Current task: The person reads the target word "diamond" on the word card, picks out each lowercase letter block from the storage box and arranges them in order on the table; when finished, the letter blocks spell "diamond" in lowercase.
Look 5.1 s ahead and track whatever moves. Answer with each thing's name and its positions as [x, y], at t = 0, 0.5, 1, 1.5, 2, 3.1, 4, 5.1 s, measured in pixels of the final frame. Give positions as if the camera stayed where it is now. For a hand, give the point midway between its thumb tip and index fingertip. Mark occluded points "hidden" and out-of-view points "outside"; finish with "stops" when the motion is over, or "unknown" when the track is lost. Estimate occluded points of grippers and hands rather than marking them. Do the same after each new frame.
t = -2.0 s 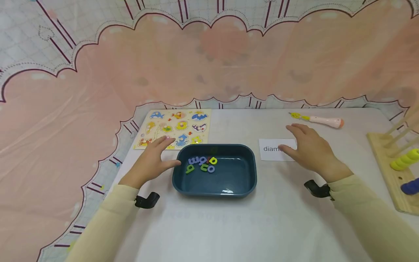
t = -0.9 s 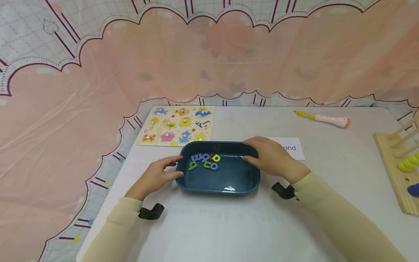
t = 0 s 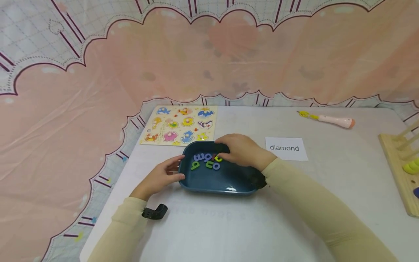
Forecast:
green letter d block: [195, 166] [195, 166] [195, 166] [195, 166] [200, 170] [199, 168] [211, 153] [230, 145]
right hand: [212, 150] [200, 159] [193, 166] [193, 169] [193, 169] [193, 166] [207, 153] [224, 146]

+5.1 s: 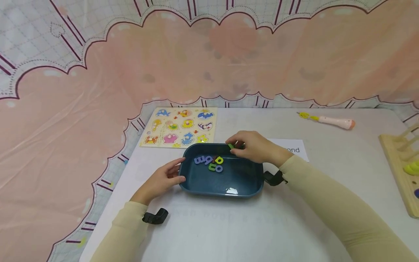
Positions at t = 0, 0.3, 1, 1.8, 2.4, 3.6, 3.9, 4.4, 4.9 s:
green letter d block: [230, 146] [240, 145] [261, 144] [275, 153] [277, 159] [276, 163] stops
right hand: [225, 148] [234, 146] [255, 146] [268, 155] [270, 160] stops

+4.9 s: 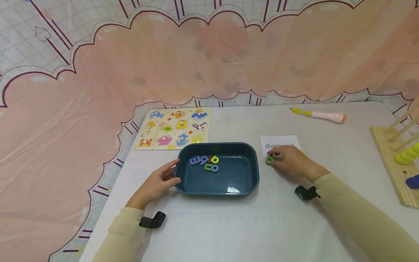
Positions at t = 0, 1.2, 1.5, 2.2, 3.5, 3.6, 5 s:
right hand: [265, 158] [264, 159] [264, 159] [265, 159] [255, 149] [250, 149] [205, 155]

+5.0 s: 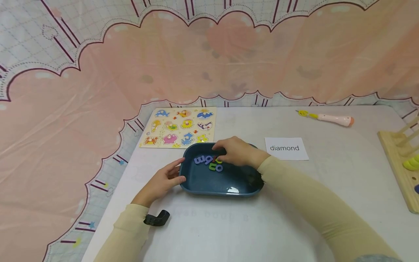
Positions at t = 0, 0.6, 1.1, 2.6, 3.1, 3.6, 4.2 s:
right hand: [210, 154] [207, 159] [206, 161] [205, 163] [205, 164] [204, 163] [205, 160]

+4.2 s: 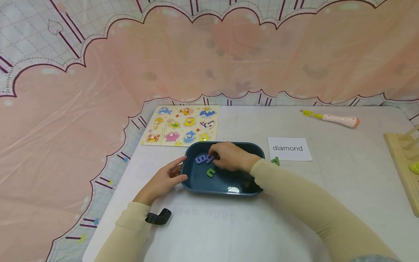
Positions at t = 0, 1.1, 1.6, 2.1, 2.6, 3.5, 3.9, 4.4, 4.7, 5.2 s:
dark red letter i block: [215, 156] [237, 144] [251, 147] [264, 151] [264, 153] [272, 152] [281, 154] [284, 156] stops
right hand: [207, 159] [232, 147] [246, 148] [257, 152] [258, 154] [267, 152] [276, 153] [278, 156] stops

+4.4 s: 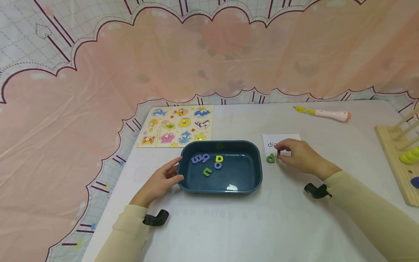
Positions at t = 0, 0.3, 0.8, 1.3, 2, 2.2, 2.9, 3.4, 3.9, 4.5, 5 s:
right hand: [272, 152] [272, 152] [271, 154] [271, 156] [271, 154] [272, 150] [252, 145] [235, 147] [219, 150] [210, 151] [208, 155]

